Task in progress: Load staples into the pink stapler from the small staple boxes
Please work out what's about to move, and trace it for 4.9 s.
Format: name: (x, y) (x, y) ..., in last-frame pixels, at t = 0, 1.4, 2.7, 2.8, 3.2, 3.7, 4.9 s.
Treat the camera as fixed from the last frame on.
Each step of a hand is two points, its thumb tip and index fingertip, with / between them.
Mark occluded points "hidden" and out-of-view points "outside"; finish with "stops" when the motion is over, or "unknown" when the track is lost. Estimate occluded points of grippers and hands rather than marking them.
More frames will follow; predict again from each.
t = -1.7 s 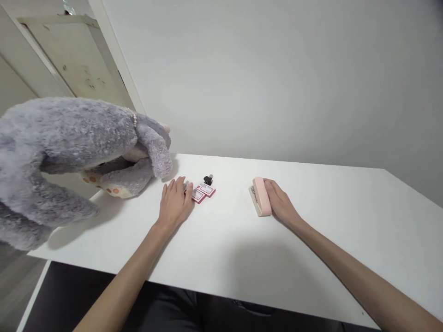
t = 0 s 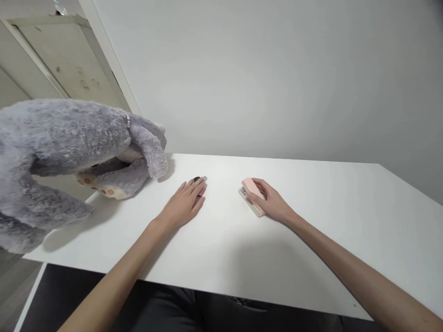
pink stapler: (253, 196) (243, 196) (244, 198) (244, 198) (242, 200) (242, 201) (242, 192)
left hand: (204, 197)/(208, 183) (243, 203)/(230, 210) (234, 209)/(244, 208) (234, 209)/(243, 209) (236, 210)/(244, 210) (234, 202)/(236, 202) (222, 192)/(218, 197)
right hand: (247, 193)/(248, 182) (242, 199)/(242, 195) (247, 201)/(241, 195) (247, 201)/(241, 195) (247, 204)/(239, 197) (248, 202)/(240, 194) (241, 193)/(244, 190)

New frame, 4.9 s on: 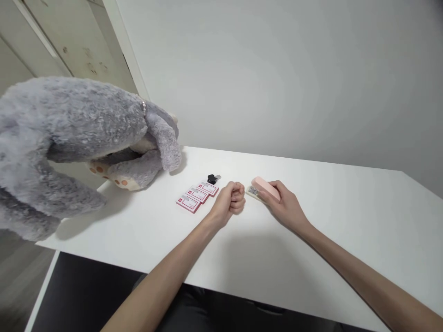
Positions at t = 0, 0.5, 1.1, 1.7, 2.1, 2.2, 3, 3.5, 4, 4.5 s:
pink stapler: (264, 190) (227, 170) stops
red and white staple box: (208, 188) (208, 188) (208, 188) (208, 188) (202, 185) (202, 185) (227, 191) (244, 194) (248, 196) (250, 197)
left hand: (242, 189)/(236, 194) (239, 187)/(235, 192) (232, 175)/(246, 184) (245, 183)/(250, 190) (231, 195)/(231, 183) (231, 195)/(231, 182) (235, 198)/(238, 182) (246, 200)/(244, 185) (252, 201)/(247, 190) (260, 202)/(247, 184)
right hand: (260, 191)/(261, 188) (236, 171)/(234, 163) (250, 209)/(245, 198) (262, 193)/(258, 192) stops

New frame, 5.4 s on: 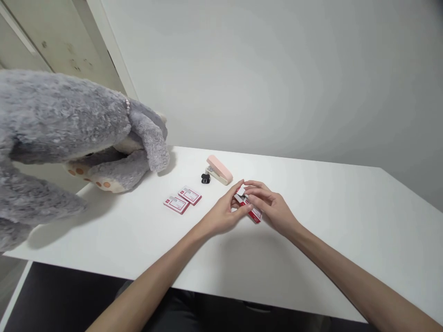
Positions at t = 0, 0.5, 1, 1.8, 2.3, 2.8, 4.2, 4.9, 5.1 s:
red and white staple box: (252, 210) (257, 217) (256, 219) (252, 207) (215, 186) hidden (195, 185) stops
right hand: (249, 197)/(244, 197) (246, 198)/(242, 197) (248, 195)/(244, 196) (251, 191)/(246, 192) (252, 189)/(249, 192) (251, 190)/(249, 194) (243, 205)/(240, 209) stops

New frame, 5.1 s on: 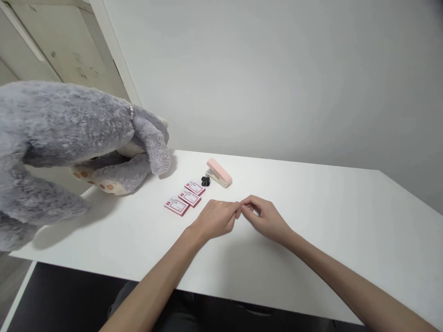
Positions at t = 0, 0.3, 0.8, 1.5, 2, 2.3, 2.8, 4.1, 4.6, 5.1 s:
pink stapler: (219, 172) (219, 172) (219, 172) (219, 172) (220, 174) (223, 174) (227, 176) (244, 198) (247, 199) (251, 201)
left hand: (230, 214)/(236, 218) (231, 213)/(236, 217) (232, 213)/(236, 217) (221, 197)/(220, 188) (220, 199)/(219, 184) (222, 201)/(223, 186) (223, 201)/(223, 185) (242, 203)/(238, 203) (245, 206)/(235, 207) (247, 210)/(242, 204)
right hand: (242, 207)/(236, 212) (242, 207)/(237, 212) (242, 206)/(237, 212) (242, 206)/(239, 211) (242, 207)/(239, 212) (241, 206)/(239, 212) (242, 207)/(239, 211) (247, 201)/(244, 193) (247, 200)/(245, 192) (255, 194)/(252, 186)

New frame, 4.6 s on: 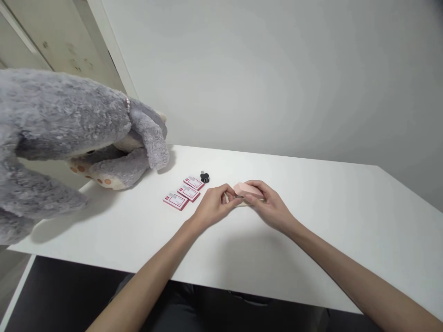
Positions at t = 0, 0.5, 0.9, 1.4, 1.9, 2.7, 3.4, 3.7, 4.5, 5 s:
pink stapler: (246, 194) (250, 195) (253, 197) stops
red and white staple box: (176, 200) (176, 200) (176, 200) (176, 200) (176, 200) (180, 203) (177, 205) (197, 211) (232, 226) (212, 211)
left hand: (243, 200)/(234, 201) (245, 204)/(240, 199) (245, 205)/(237, 200) (240, 200)/(233, 196) (241, 199)/(233, 193) (194, 200)/(177, 182) (190, 203)/(175, 184) (207, 213)/(194, 193) (228, 229)/(222, 204) (209, 208)/(200, 194)
right hand: (246, 194)/(244, 187) (254, 188)/(250, 180) (273, 172)/(266, 173) (275, 175)/(276, 173) (273, 180)/(271, 176) (249, 212)/(243, 213) (246, 218)/(239, 219) (242, 220)/(237, 221) (235, 224)/(228, 231) (234, 224)/(224, 211)

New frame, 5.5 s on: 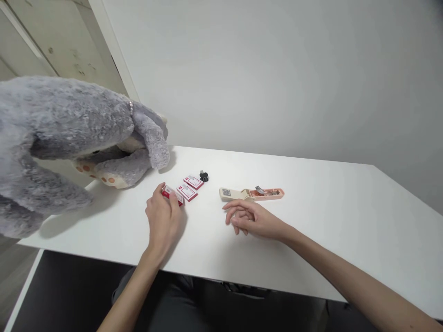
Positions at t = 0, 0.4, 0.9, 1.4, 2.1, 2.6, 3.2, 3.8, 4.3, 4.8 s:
red and white staple box: (193, 182) (193, 182) (193, 182) (193, 182) (218, 189) (229, 209) (221, 203) (224, 204) (224, 206) (213, 198)
red and white staple box: (188, 192) (189, 192) (200, 188) (183, 192) stops
red and white staple box: (173, 195) (170, 196) (163, 199) stops
left hand: (174, 193)/(164, 182) (194, 198)/(182, 181) (202, 197)/(187, 182) (201, 189)/(186, 173) (218, 200)/(206, 181) (226, 217)/(223, 195) (218, 204)/(215, 198) (220, 208)/(219, 201) (222, 212)/(221, 204) (212, 203)/(203, 189)
right hand: (230, 221)/(223, 211) (230, 222)/(222, 212) (228, 223)/(222, 216) (229, 223)/(223, 218) (231, 213)/(224, 214) (233, 219)/(227, 219) (236, 204)/(224, 203) (235, 208)/(235, 210) (235, 214)/(232, 215) (238, 207)/(239, 211)

